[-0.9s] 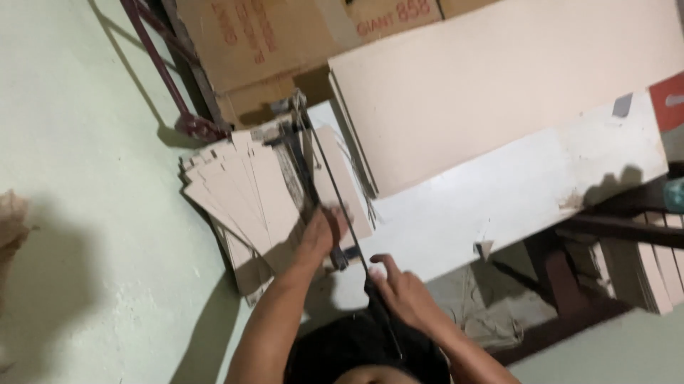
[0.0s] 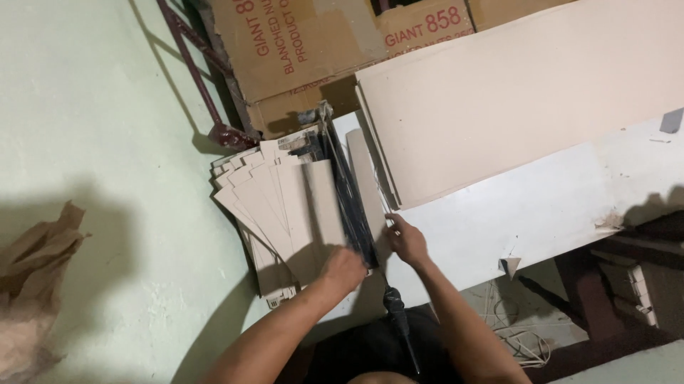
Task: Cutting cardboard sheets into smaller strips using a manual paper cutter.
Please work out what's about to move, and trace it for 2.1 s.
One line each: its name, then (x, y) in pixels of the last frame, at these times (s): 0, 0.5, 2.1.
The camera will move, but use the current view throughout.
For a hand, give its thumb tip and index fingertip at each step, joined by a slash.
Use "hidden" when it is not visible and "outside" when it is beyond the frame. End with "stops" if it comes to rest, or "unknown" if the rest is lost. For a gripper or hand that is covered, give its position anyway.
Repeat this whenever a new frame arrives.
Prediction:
beige cardboard piece: (367, 187) (347, 204) (336, 200)
narrow beige cardboard strip: (325, 208) (300, 204) (300, 204)
left hand: (350, 268)/(345, 274) (343, 252)/(346, 237) (362, 251)/(365, 254)
right hand: (387, 232)/(386, 220) (373, 231)/(366, 225) (418, 315)/(413, 286)

